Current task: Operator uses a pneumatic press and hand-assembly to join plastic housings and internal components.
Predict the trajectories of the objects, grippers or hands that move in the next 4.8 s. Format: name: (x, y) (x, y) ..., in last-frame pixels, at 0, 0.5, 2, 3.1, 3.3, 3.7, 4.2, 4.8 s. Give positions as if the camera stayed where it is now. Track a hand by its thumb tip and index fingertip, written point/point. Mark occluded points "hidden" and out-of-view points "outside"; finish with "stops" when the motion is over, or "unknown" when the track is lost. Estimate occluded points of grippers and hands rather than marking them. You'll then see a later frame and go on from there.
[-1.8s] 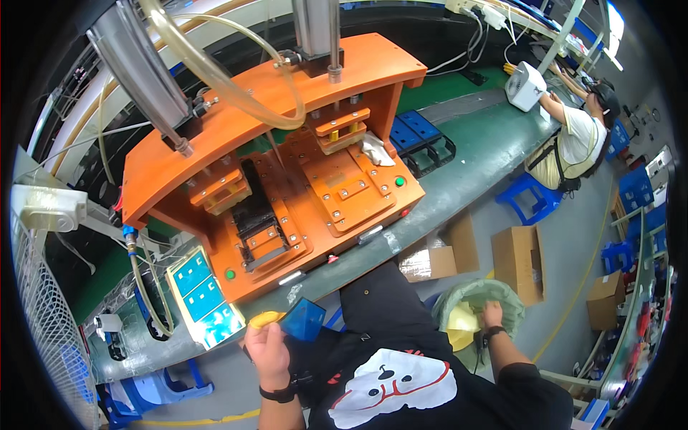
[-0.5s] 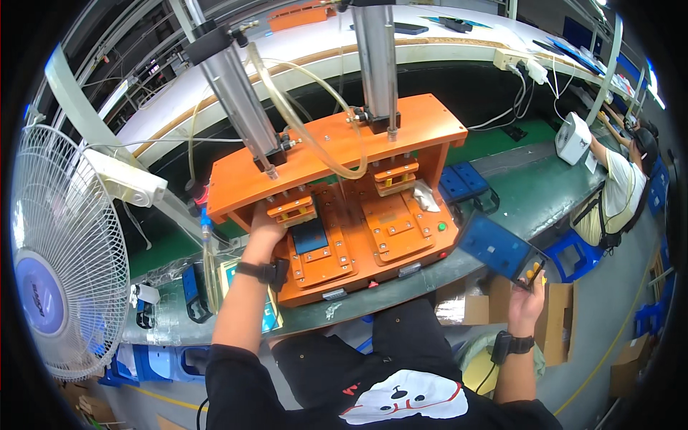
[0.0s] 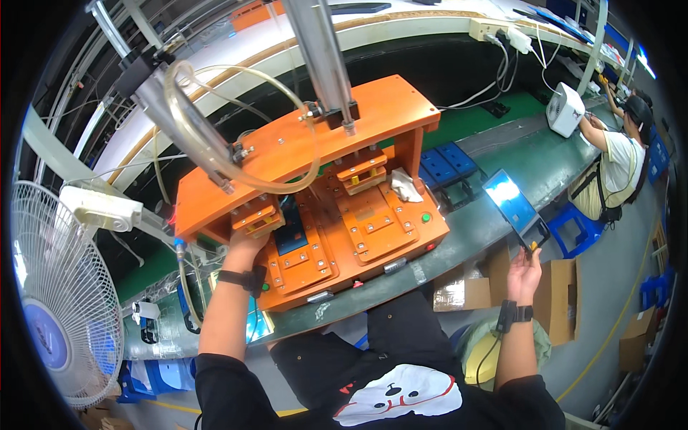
black plastic housing with handle: (516, 210) (511, 172) (482, 160) stops
left hand: (271, 215)/(267, 205) (258, 230)/(254, 213) (289, 283)/(274, 261) (273, 283)/(262, 261) (270, 283)/(262, 263) (273, 282)/(262, 261) (274, 285)/(263, 265) (274, 282)/(268, 262)
right hand: (540, 250)/(534, 247) (530, 201)/(525, 199) (491, 190)/(500, 182) (485, 195)/(497, 187) (484, 196)/(497, 188) (484, 195)/(497, 186) (460, 150)/(459, 136) (449, 141)/(446, 134)

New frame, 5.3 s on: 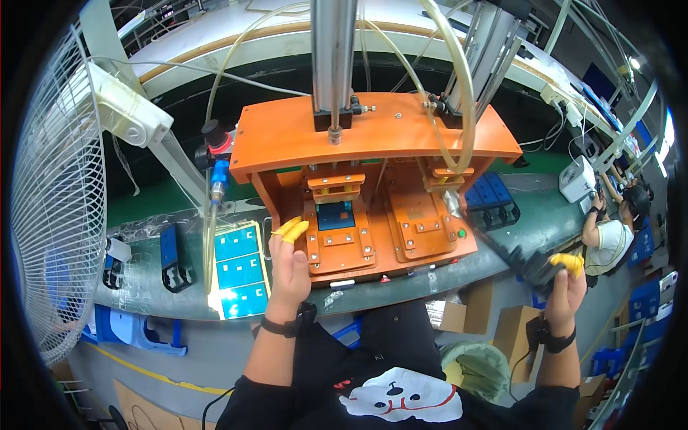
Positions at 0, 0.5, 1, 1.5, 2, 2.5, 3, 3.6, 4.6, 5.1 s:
black plastic housing with handle: (516, 256) (350, 246) (333, 219) (334, 219) (337, 233) (337, 233) (337, 233) (339, 223) (545, 222) (514, 194)
blue adhesive film piece: (244, 301) (244, 301) (244, 301) (244, 301) (244, 301) (246, 300) (184, 289) (300, 317) (310, 214) (294, 207)
left hand: (301, 252)/(304, 228) (296, 246)/(297, 227) (294, 247)/(294, 227) (268, 254)/(269, 230) (274, 296)/(262, 276) (274, 311)/(257, 296) (162, 286)/(156, 279) (269, 305)/(270, 285) (288, 196)/(280, 178) (276, 195)/(275, 180)
right hand: (560, 268)/(555, 258) (378, 301)/(373, 289) (350, 262)/(339, 243) (336, 270)/(340, 235) (312, 341)/(303, 321) (281, 326)/(277, 295) (280, 333)/(271, 299) (357, 260)/(353, 251) (551, 251)/(548, 247) (529, 218)/(525, 220)

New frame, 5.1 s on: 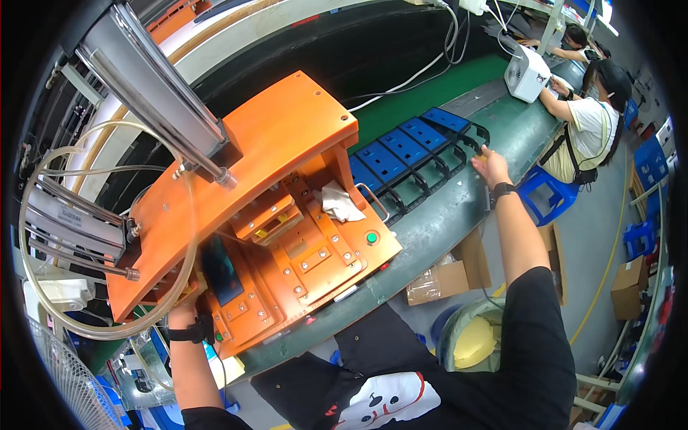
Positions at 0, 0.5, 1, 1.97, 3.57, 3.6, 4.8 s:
black plastic housing with handle: hidden hidden hidden (393, 154) (220, 296) (218, 298) (229, 303)
blue adhesive film piece: (220, 271) (237, 277) (237, 292) (238, 288) hidden hidden hidden
blue adhesive film piece: (205, 349) (205, 349) (205, 349) (205, 349) (205, 349) (205, 349) (214, 334)
left hand: (201, 268)/(192, 257) (207, 275)/(197, 264) (214, 263)/(206, 253) (234, 282)/(225, 267) (209, 320)/(205, 308) (209, 322)/(204, 310) (234, 337)/(212, 330)
right hand: (487, 146)/(483, 150) (414, 136)/(416, 130) (309, 139)/(302, 123) (418, 154)/(417, 144) (253, 341)/(231, 310) (252, 343)/(228, 312) (275, 380)/(266, 371)

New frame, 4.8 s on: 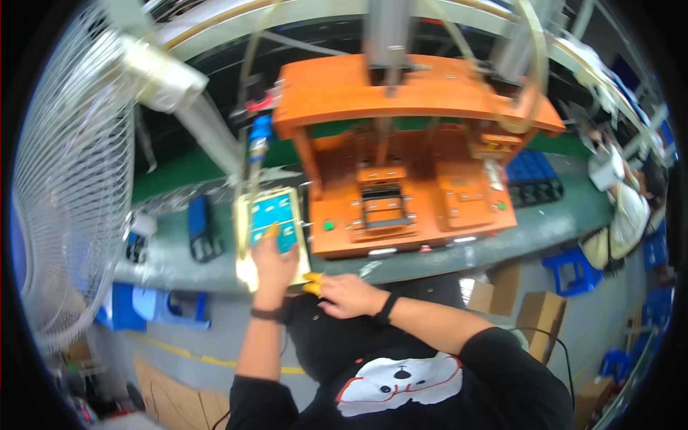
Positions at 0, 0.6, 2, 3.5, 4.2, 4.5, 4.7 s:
black plastic housing with handle: (382, 201) (382, 201) (538, 223) (550, 169) stops
blue adhesive film piece: (274, 236) (172, 231) (355, 186) (371, 178) stops
left hand: (292, 249)/(272, 232) (162, 238)/(157, 230) (332, 160)/(328, 141) (318, 223)/(302, 200) (348, 225)/(335, 200) (353, 217)/(343, 196) (357, 224)/(346, 201)
right hand: (321, 308)/(317, 295) (320, 312)/(317, 297) (553, 267)/(551, 261) (561, 198)/(556, 200) (554, 217)/(553, 217) (529, 222)/(534, 217) (519, 220)/(527, 215)

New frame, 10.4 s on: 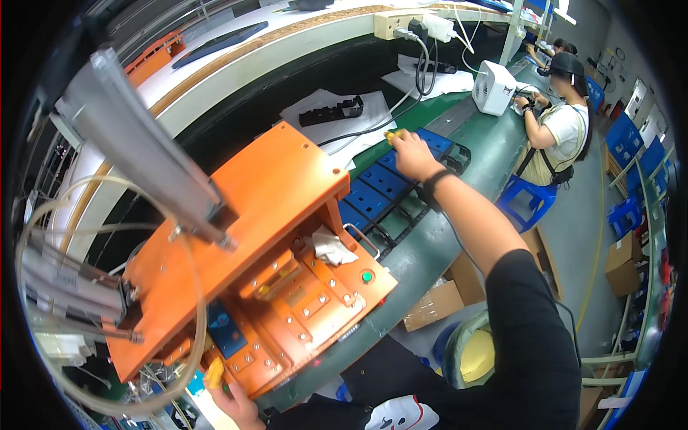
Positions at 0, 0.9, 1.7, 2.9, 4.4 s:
black plastic housing with handle: (331, 112) (299, 118) outside (191, 404) (245, 352)
left hand: (231, 383)/(218, 367) (237, 395)/(225, 377) (248, 378)/(225, 362) (228, 379)/(206, 366) (255, 415)/(229, 405)
right hand: (401, 156)/(393, 143) (356, 140)/(351, 137) (473, 302)/(468, 287) (269, 391)/(267, 391) (331, 408)/(323, 399)

